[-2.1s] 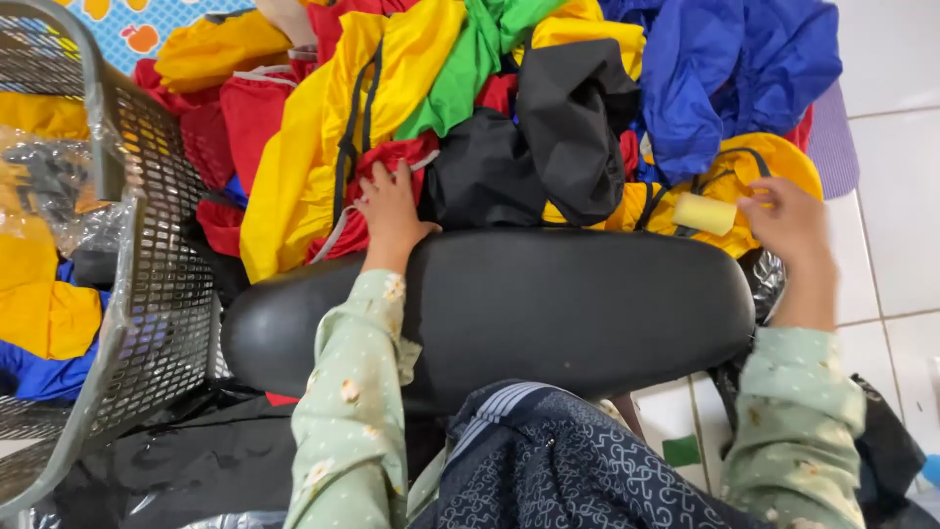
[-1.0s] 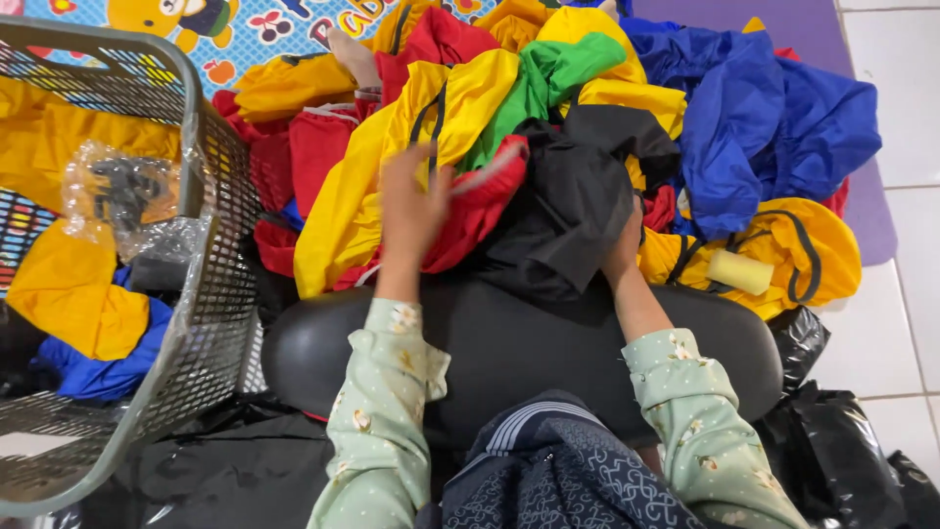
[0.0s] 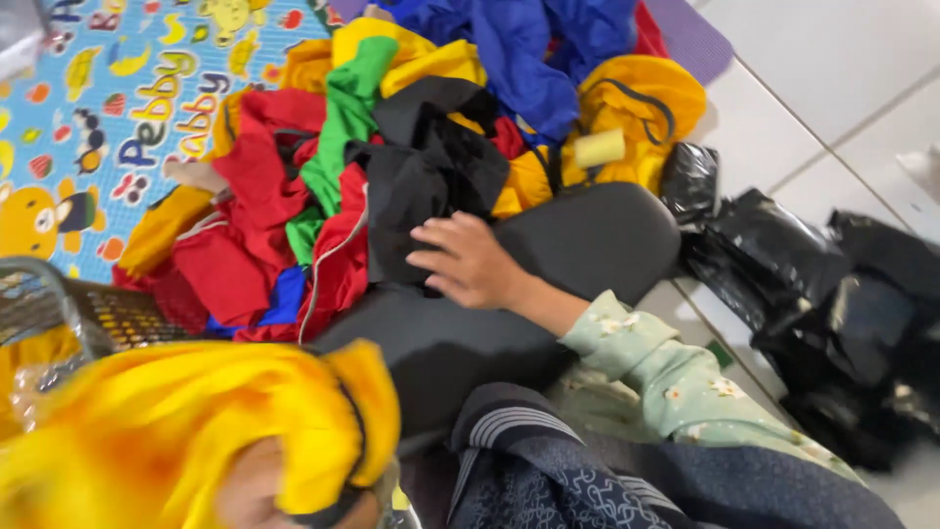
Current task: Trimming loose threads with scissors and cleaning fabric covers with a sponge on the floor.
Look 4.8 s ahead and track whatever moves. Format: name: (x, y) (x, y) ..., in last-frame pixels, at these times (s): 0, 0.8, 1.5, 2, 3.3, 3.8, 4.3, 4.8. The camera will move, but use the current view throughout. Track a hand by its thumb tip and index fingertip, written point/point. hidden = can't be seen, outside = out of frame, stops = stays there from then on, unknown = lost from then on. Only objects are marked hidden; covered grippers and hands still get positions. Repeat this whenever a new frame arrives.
yellow sponge: (599, 148) (582, 125) (621, 295) (621, 295) hidden hidden hidden hidden
yellow fabric cover with black trim: (206, 419) (448, 284) (455, 287) (451, 299) (451, 297) (418, 294) (406, 297) (397, 288)
black-handled scissors: hidden hidden hidden (639, 328) (435, 189) (435, 195) (436, 224) (428, 237)
left hand: (312, 466)/(323, 482) (420, 270)/(401, 242) (406, 280)/(391, 247) (408, 272)/(384, 247) (412, 227)/(419, 210) (378, 224)/(372, 223) (394, 237)/(383, 230) (378, 240)/(364, 241)
right hand: (428, 282)/(409, 258) (582, 147)/(597, 128) (623, 344)/(628, 332) (623, 351)/(642, 327) (437, 192)/(417, 191) (421, 220)/(410, 195) (415, 254)/(407, 218) (409, 258)/(403, 216)

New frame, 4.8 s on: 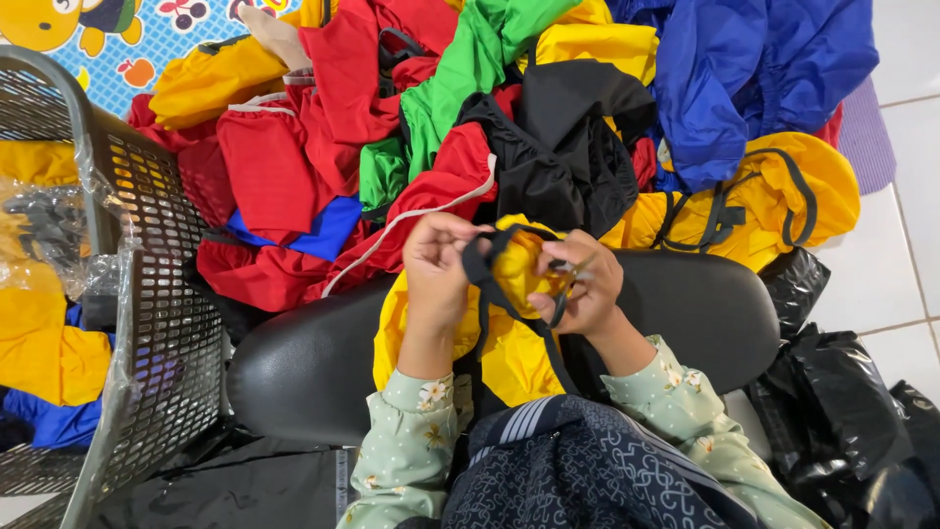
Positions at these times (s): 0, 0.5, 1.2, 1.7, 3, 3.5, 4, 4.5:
yellow fabric cover with black trim: (492, 316) (443, 245) (412, 259) (409, 261) (404, 257) stops
black-handled scissors: (564, 282) (548, 284) (549, 285) (553, 280) (517, 264) (515, 255) stops
left hand: (488, 240)/(468, 230) (410, 210)/(401, 221) (489, 240)/(494, 221) (492, 249)/(477, 226) (491, 244)/(479, 226) (495, 237)/(488, 226) stops
right hand: (528, 295)/(544, 240) (509, 297)/(529, 244) (514, 301)/(523, 251) (517, 290)/(537, 250) (526, 275)/(514, 252) (531, 270)/(519, 244) stops

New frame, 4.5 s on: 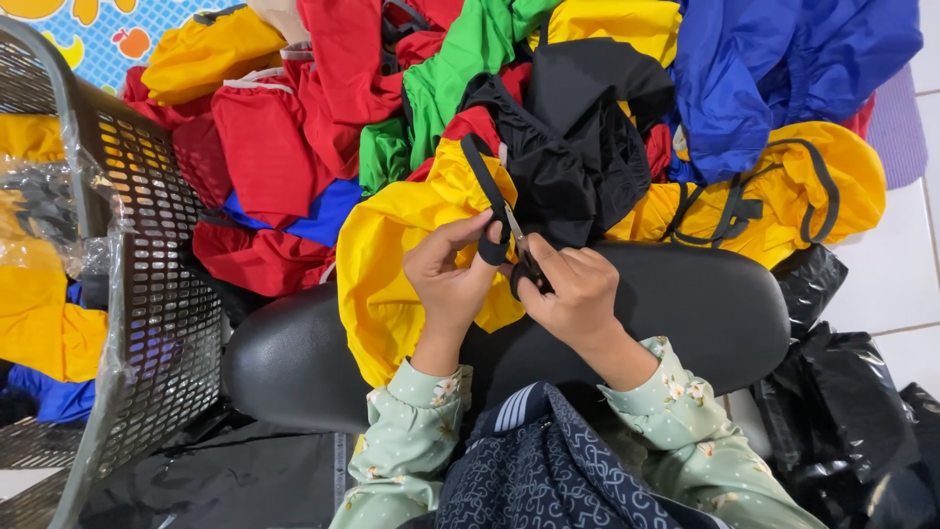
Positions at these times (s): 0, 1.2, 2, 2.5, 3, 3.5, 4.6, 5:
yellow fabric cover with black trim: (404, 247) (402, 246) (402, 246) (400, 246) (401, 245) (401, 244) (510, 258) (509, 258)
black-handled scissors: (520, 247) (518, 259) (515, 252) (517, 250) (522, 251) (514, 259) (649, 227) (629, 218)
left hand: (502, 230)/(492, 213) (495, 228)/(480, 215) (497, 228)/(482, 214) (495, 224)/(484, 212) (496, 227)/(485, 214) (485, 218)/(472, 207) (389, 191)/(391, 180) (416, 192)/(414, 176)
right hand: (540, 264)/(524, 235) (497, 274)/(521, 251) (518, 270)/(522, 243) (524, 268)/(523, 239) (499, 270)/(521, 249) (491, 286)/(514, 256) (644, 268)/(617, 246) (617, 259)/(585, 224)

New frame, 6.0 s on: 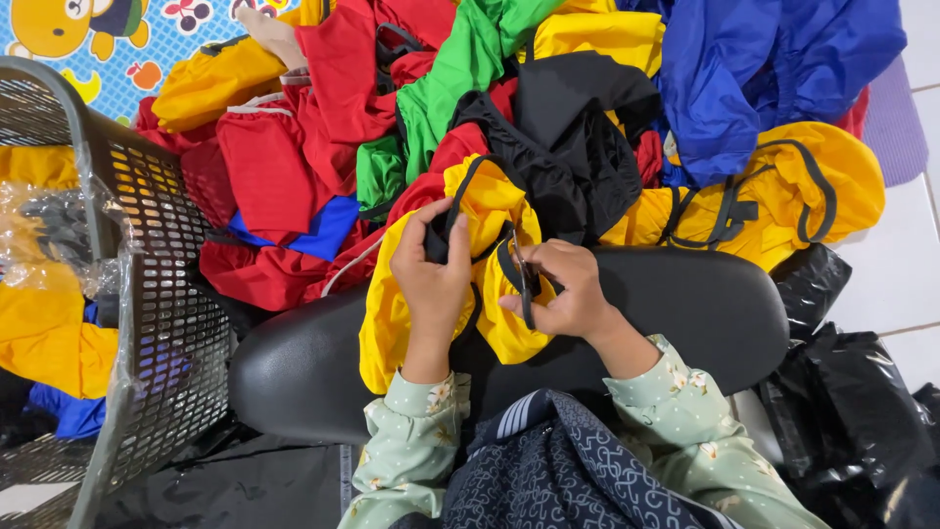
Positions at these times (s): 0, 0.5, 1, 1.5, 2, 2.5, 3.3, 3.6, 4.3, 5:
yellow fabric cover with black trim: (477, 264) (509, 354) outside outside outside outside outside outside outside outside
black-handled scissors: (521, 276) (605, 391) outside outside outside outside outside outside outside outside
left hand: (462, 217)/(450, 200) (505, 340)/(489, 316) outside outside outside outside outside outside outside outside
right hand: (497, 299)/(513, 264) (579, 438)/(572, 364) outside outside outside outside outside outside outside outside

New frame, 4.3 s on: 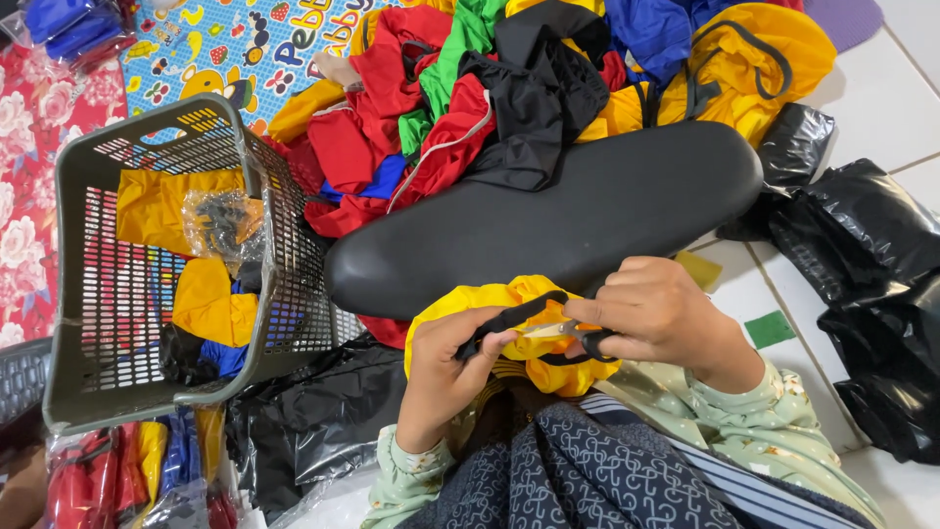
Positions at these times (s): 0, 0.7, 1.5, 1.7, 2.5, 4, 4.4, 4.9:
yellow fabric cover with black trim: (514, 331) (528, 324) (521, 323) (522, 324) (539, 325) (511, 274) (443, 297) (466, 280)
black-handled scissors: (573, 329) (612, 323) (567, 319) (565, 319) (597, 284) (631, 216) (549, 312) (598, 250)
left hand: (508, 339)/(509, 315) (489, 319)/(494, 304) (505, 318)/(506, 313) (508, 318)/(511, 314) (492, 318)/(497, 316) (489, 437)/(472, 397) (539, 342)/(507, 278) (448, 295)/(435, 307)
right hand: (593, 339)/(567, 310) (578, 362)/(573, 301) (551, 323)/(554, 293) (553, 314)/(553, 294) (575, 308)/(589, 264) (576, 226)/(616, 204) (531, 333)/(542, 326) (555, 259)/(588, 246)

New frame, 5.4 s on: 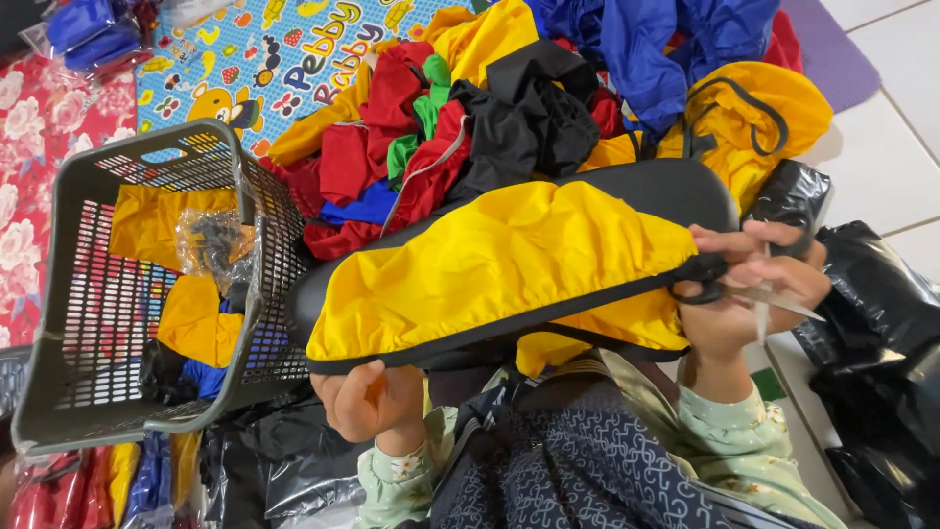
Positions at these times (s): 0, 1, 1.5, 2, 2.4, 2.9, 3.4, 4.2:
yellow fabric cover with black trim: (499, 272) (525, 291) (549, 338) (556, 333) (573, 320) (478, 307) (453, 305) (465, 295)
black-handled scissors: (752, 291) (718, 269) (761, 237) (769, 226) (805, 211) (757, 289) (699, 297) hidden
left hand: (389, 329)/(373, 368) (393, 300)/(375, 297) (394, 327)/(391, 309) (382, 322)/(376, 310) (415, 343)/(402, 314) (311, 364)/(323, 368) (322, 351)/(281, 340) (308, 331)/(281, 326)
right hand: (670, 265)/(762, 268) (670, 293)/(709, 251) (710, 269)/(744, 227) (717, 256)/(752, 216) (755, 243)/(794, 209) (676, 304)/(744, 276) (696, 320)/(709, 280) (717, 316)/(722, 325)

